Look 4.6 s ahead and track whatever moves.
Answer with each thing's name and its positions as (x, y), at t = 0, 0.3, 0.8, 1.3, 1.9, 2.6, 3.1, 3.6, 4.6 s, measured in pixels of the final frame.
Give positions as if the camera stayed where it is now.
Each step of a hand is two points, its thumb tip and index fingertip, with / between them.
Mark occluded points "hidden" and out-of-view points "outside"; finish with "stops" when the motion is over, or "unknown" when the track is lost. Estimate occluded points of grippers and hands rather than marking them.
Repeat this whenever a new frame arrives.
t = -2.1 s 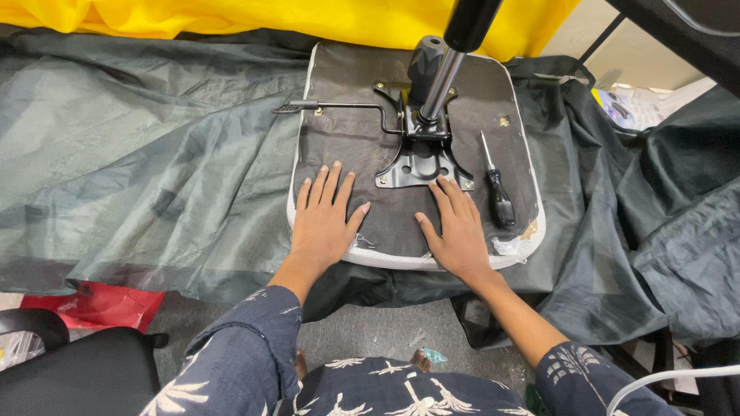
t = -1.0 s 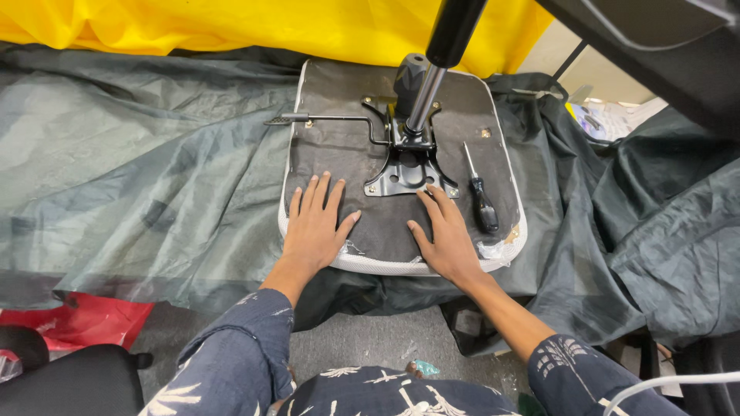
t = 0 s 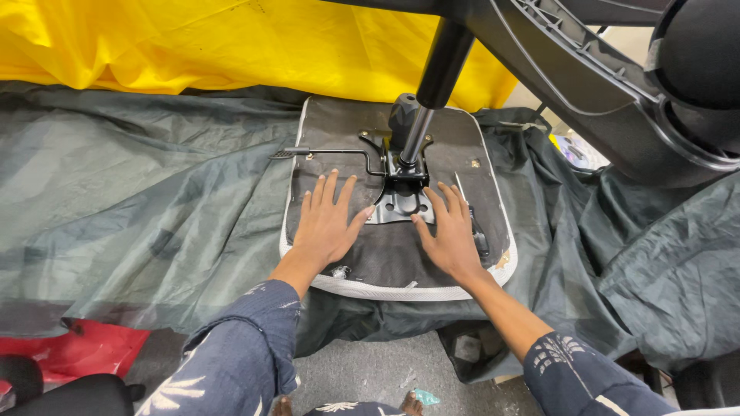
black-handled screwdriver: (472, 220) (472, 220) (472, 220) (460, 216) (442, 227) (384, 180) (370, 171) (369, 167) (364, 171)
left hand: (369, 211)/(349, 176) (368, 211)/(349, 176) (356, 218)/(336, 185) (352, 251)/(332, 209) (354, 244)/(328, 202) (360, 224)/(358, 201) (362, 221)/(361, 209) stops
right hand: (415, 219)/(428, 189) (416, 220)/(428, 189) (460, 219)/(486, 189) (458, 240)/(475, 213) (448, 251)/(462, 233) (399, 187)/(422, 161) (380, 180)/(403, 147) (377, 177)/(401, 142) (371, 174)/(381, 157)

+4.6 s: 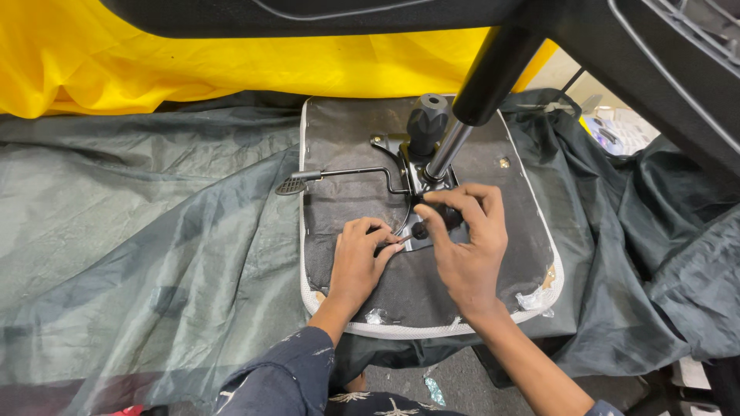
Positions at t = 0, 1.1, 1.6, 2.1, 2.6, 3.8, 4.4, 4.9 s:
black-handled screwdriver: (429, 224) (424, 218) (428, 213) (427, 210) (431, 213) (425, 213) (412, 207) (419, 209)
left hand: (400, 248)/(396, 239) (403, 250)/(396, 242) (400, 249)/(392, 243) (404, 250)/(390, 242) (403, 252)/(397, 240) (402, 255)/(394, 233) (408, 262)/(395, 232) (409, 259)/(392, 235)
right hand: (419, 210)/(434, 192) (429, 206)/(443, 188) (420, 213)/(430, 201) (442, 192)/(454, 182) (455, 204)/(456, 190) (426, 200)/(444, 187) (390, 204)/(414, 190) (428, 193)/(432, 172)

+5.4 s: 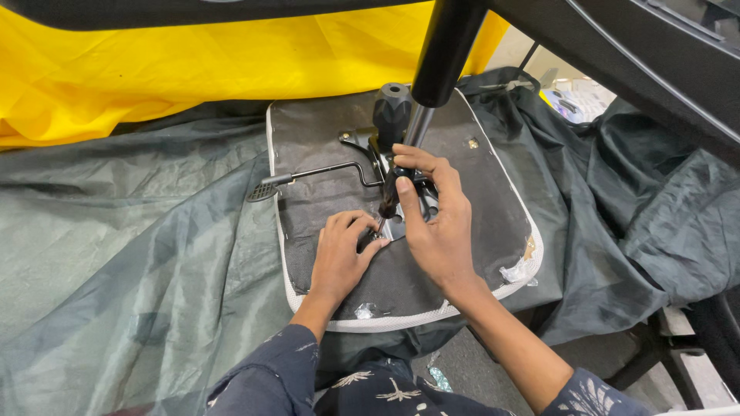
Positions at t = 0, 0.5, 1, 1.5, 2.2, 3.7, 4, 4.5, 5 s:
black-handled screwdriver: (391, 199) (389, 201) (385, 201) (382, 199) (386, 202) (413, 188) (400, 200) (395, 204) (399, 199)
right hand: (400, 184)/(404, 168) (397, 186)/(402, 171) (388, 184)/(387, 163) (364, 188)/(387, 174) (393, 176)/(402, 159) (430, 163)/(431, 147) (397, 179)/(413, 166) (385, 183)/(398, 169) (403, 180)/(423, 152)

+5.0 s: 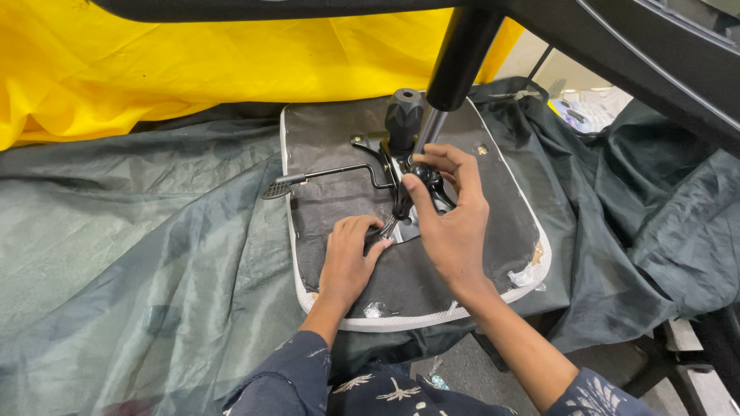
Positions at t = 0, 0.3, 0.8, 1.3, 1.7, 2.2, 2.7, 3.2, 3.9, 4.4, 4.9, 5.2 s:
black-handled screwdriver: (405, 200) (410, 199) (412, 199) (405, 200) (402, 200) (405, 200) (402, 193) (407, 192) (408, 196) (416, 188) (415, 190) (412, 198)
right hand: (409, 182)/(430, 156) (434, 175)/(431, 161) (431, 181)/(448, 156) (420, 184)/(423, 169) (415, 173)/(419, 156) (408, 172)/(422, 154) (413, 173)/(419, 147) (418, 175)/(421, 153) (404, 175)/(426, 144) (434, 169)/(432, 133) (436, 172)/(432, 147) (421, 177)/(433, 153)

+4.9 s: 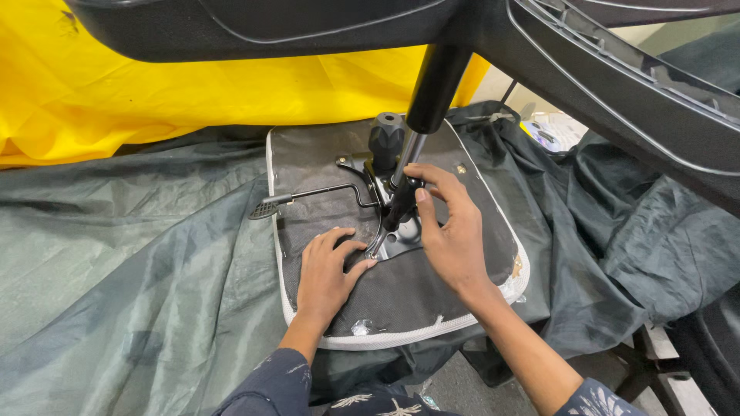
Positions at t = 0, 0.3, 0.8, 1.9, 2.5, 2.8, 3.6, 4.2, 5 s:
right hand: (415, 192)/(410, 168) (401, 197)/(412, 174) (412, 198)/(415, 175) (424, 205)/(443, 176) (409, 202)/(420, 180) (403, 202)/(418, 182) (401, 198)/(411, 181) (413, 197)/(419, 174) (404, 193)/(405, 174)

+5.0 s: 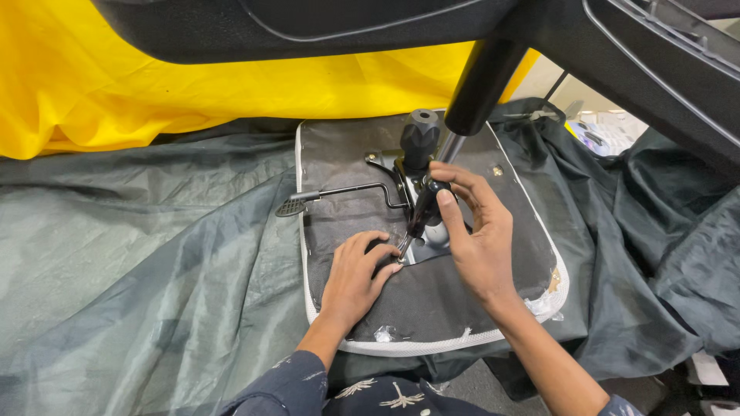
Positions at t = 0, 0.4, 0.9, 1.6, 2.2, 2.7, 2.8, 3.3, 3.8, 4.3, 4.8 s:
right hand: (435, 198)/(436, 178) (449, 191)/(447, 179) (432, 198)/(441, 182) (447, 202)/(451, 184) (449, 201)/(454, 172) (443, 200)/(448, 180) (427, 205)/(451, 181) (435, 196)/(447, 166) (431, 203)/(451, 177) (440, 201)/(452, 178) (441, 200)/(452, 175)

